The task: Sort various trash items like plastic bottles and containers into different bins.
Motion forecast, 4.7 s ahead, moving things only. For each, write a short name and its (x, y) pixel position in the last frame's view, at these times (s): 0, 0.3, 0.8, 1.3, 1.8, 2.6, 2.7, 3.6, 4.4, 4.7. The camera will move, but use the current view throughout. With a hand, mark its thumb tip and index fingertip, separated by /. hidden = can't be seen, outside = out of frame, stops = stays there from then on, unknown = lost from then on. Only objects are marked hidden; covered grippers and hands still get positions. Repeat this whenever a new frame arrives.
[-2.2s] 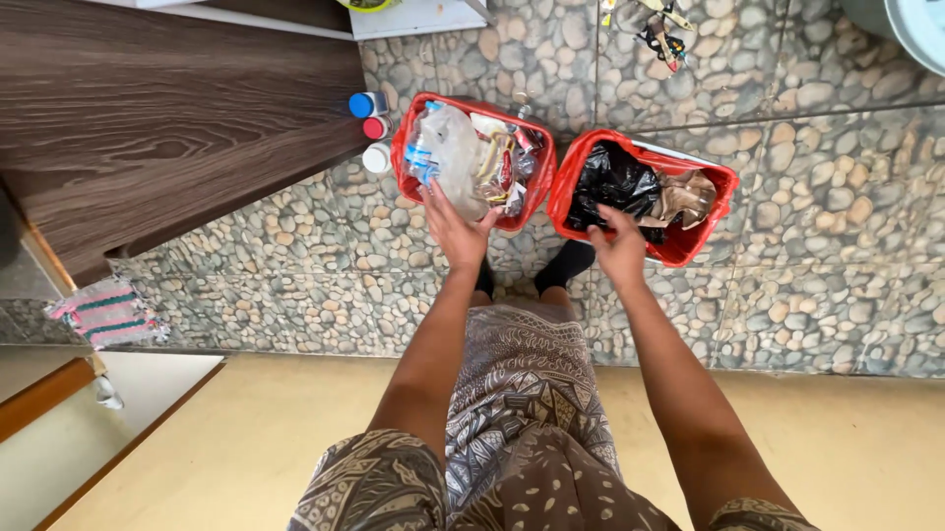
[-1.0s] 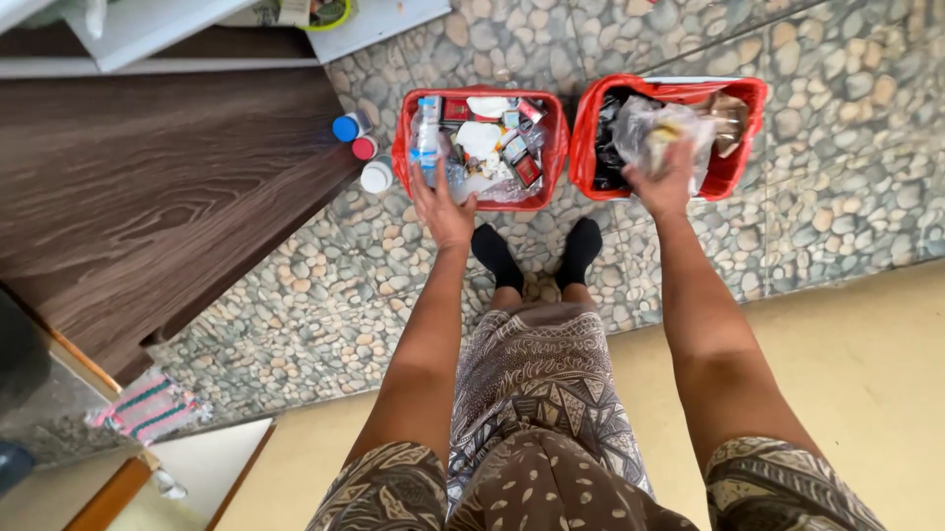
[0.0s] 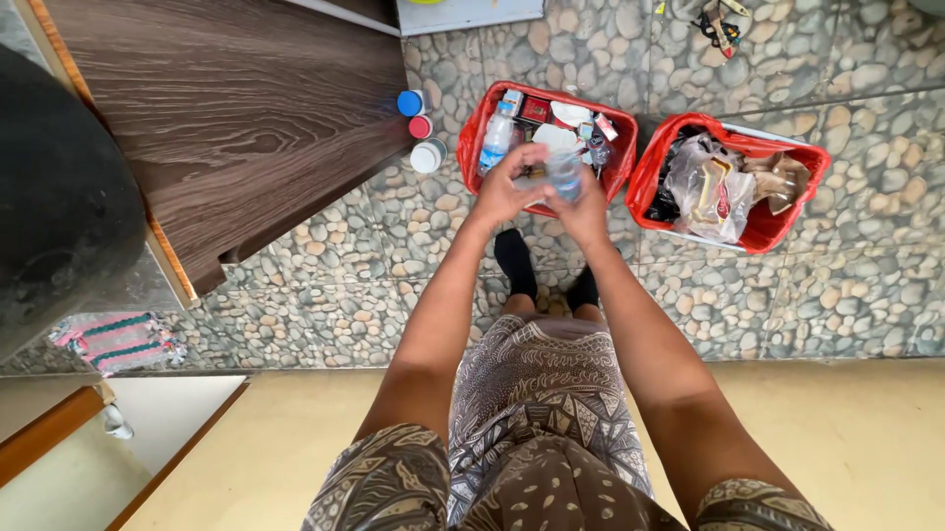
clear water bottle with blue label: (561, 167) (604, 189) (608, 200) (531, 164) outside stops
clear water bottle with blue label: (498, 136) (502, 129) (509, 158) (258, 337) outside stops
small clear bottle with red cap: hidden hidden hidden hidden hidden hidden hidden hidden (602, 138) (616, 168)
left hand: (548, 182)/(535, 146) (508, 156)/(478, 120) (519, 172)/(488, 152) (224, 468)/(124, 419) outside (510, 255)/(495, 196) (529, 233)/(521, 181) (542, 204)/(530, 168) (542, 208)/(527, 170) (542, 223)/(526, 187)
right hand: (546, 192)/(568, 159) (585, 198)/(587, 193) (596, 218)/(595, 207) (436, 365)/(453, 293) unknown

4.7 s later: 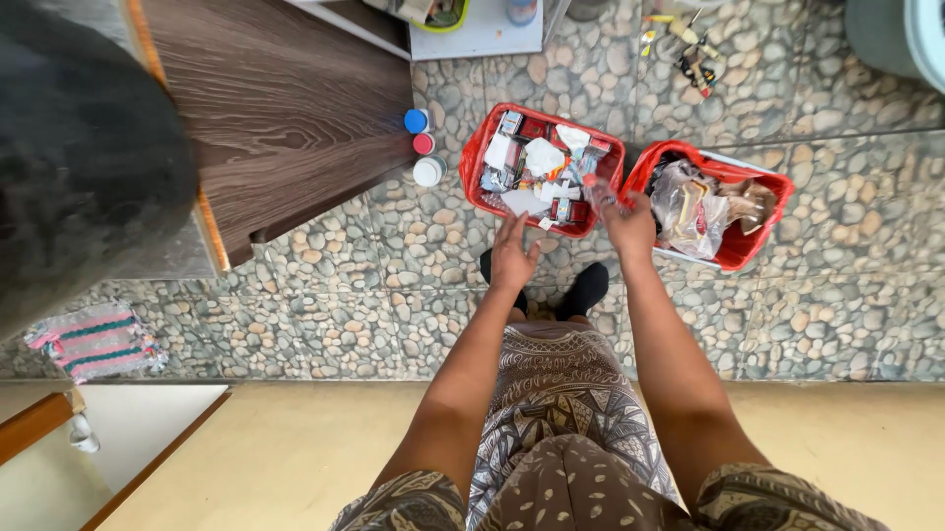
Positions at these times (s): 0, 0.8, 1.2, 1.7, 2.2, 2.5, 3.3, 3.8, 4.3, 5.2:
small clear bottle with red cap: (602, 196) (327, 356) hidden hidden hidden hidden hidden hidden hidden hidden
clear plastic tub: outside outside outside outside outside outside outside outside outside (869, 96)
blue snack wrapper: outside outside outside outside outside outside outside outside outside (822, 179)
left hand: (535, 243)/(522, 210) (378, 414)/(311, 351) unknown
right hand: (605, 204)/(628, 196) (519, 446)/(543, 377) (567, 494)/(576, 446) outside/(780, 519) outside outside (841, 27)/(834, 22) (765, 20)/(740, 2) (727, 5)/(716, 3) (790, 164)/(767, 146)

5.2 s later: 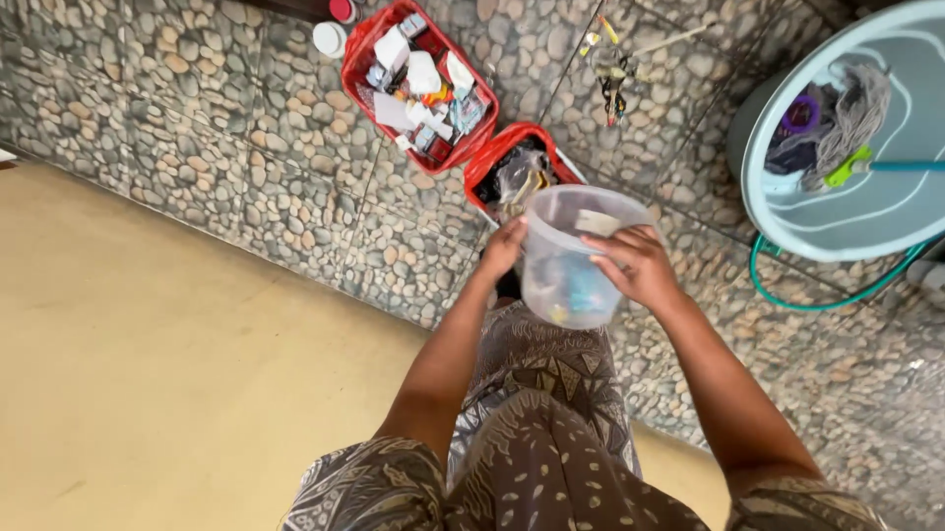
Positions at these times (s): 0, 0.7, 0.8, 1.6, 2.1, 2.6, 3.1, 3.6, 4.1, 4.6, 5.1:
clear plastic tub: (579, 255) (528, 236) (526, 232) (524, 239) (546, 217) (599, 205) (694, 100) (686, 47) (676, 41) stops
blue snack wrapper: (585, 286) (536, 260) (543, 226) hidden hidden hidden (558, 268) stops
left hand: (527, 220)/(530, 211) (463, 211)/(482, 211) (465, 212)/(479, 211) (450, 224)/(462, 222) (470, 206)/(478, 201) (490, 199)/(499, 179) (646, 130)/(642, 119) (673, 122)/(662, 113) (645, 139)/(632, 125) (417, 163)/(411, 153) (373, 141)/(365, 125)
right hand: (594, 261)/(587, 238) (562, 196)/(561, 180) (554, 187)/(552, 172) (551, 187)/(546, 174) (586, 186)/(588, 170) (696, 205)/(696, 186) (731, 118)/(740, 97) (729, 70)/(730, 48) (689, 116)/(690, 89) (533, 181)/(530, 167) (456, 210)/(455, 199)

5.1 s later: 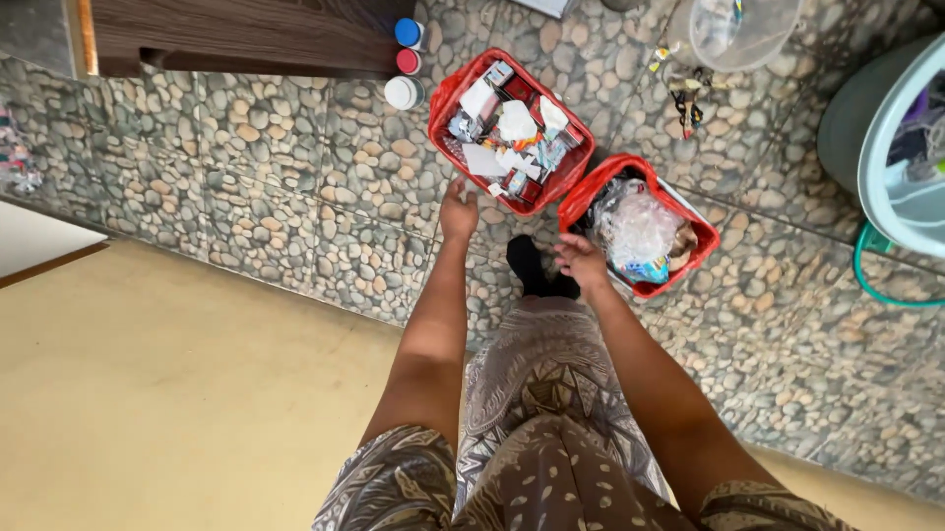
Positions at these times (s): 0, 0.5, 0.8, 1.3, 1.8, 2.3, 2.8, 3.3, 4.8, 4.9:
bin with red liner and paper trash: (511, 131) (518, 141) (538, 166) (495, 146) stops
left hand: (473, 190)/(463, 176) (455, 139)/(437, 101) (466, 169)/(459, 141) (473, 146)/(484, 121) (485, 180)/(487, 158) (488, 156)/(458, 119) (491, 166)/(485, 139) (506, 154)/(498, 130) (454, 160)/(459, 140) (464, 168)/(468, 161)
right hand: (565, 247)/(561, 236) (586, 220)/(584, 208) (567, 164)/(572, 150) (506, 179)/(521, 154) (509, 166)/(507, 130) (501, 181)/(521, 160) (511, 173)/(515, 154) (480, 206)/(506, 153) (537, 195)/(528, 170) (533, 197)/(524, 171)

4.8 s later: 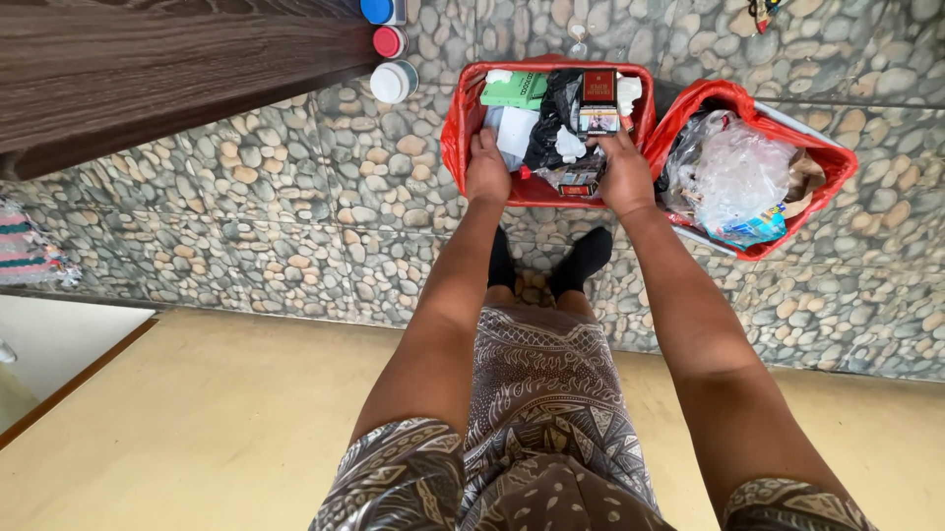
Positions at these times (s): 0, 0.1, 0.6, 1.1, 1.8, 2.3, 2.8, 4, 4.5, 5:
clear bottle with red cap and red label: (534, 176) (532, 175) (502, 161) (464, 176) (227, 231) outside outside hidden hidden hidden
left hand: (491, 153)/(489, 127) (505, 159)/(507, 149) (495, 163)/(486, 148) (454, 201)/(441, 188) outside unknown
right hand: (608, 169)/(590, 143) (605, 174)/(587, 146) (607, 172)/(589, 150) (582, 202)/(555, 146) (575, 434)/(573, 359) (421, 470)/(421, 387) (545, 301)/(555, 261) (490, 94)/(484, 85) (508, 124)/(500, 111) (522, 131)/(511, 132)

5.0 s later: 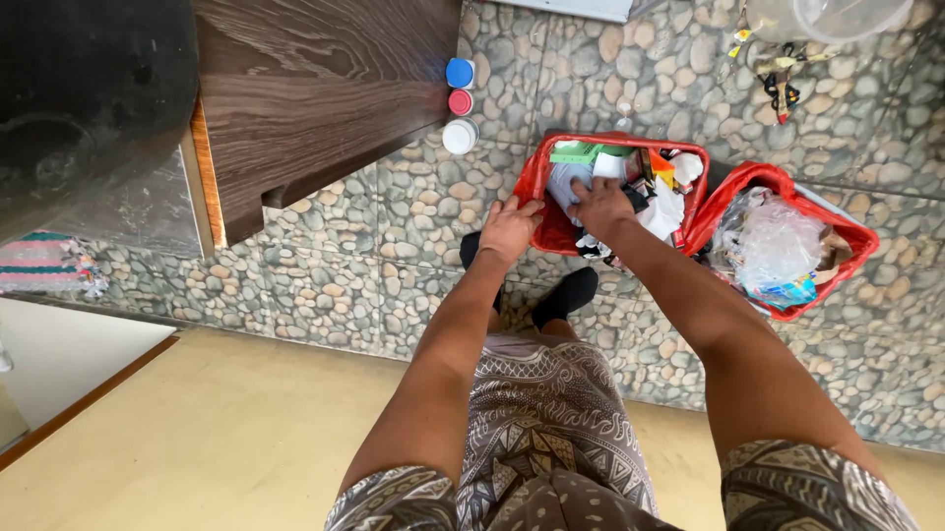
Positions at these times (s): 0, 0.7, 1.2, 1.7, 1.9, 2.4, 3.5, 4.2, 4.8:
grey plastic mailer bag with red lettering: (565, 186) (565, 186) (565, 186) (577, 187) (581, 208) (601, 204) (575, 230) (590, 243) (594, 259)
left hand: (530, 225)/(538, 219) (530, 226)/(539, 221) (554, 224)/(568, 201) (563, 224)/(576, 218) (550, 228)/(563, 221) (555, 220)/(559, 214) (503, 232)/(515, 189) (563, 293)/(574, 219) (536, 300)/(559, 256)
right hand: (587, 216)/(575, 213) (586, 198)/(581, 172) (579, 196)/(568, 191) (596, 265)/(592, 234) (618, 239)/(616, 228) (627, 224)/(625, 220) (607, 249)/(607, 248) (607, 244)/(611, 245) (595, 257)/(605, 211)

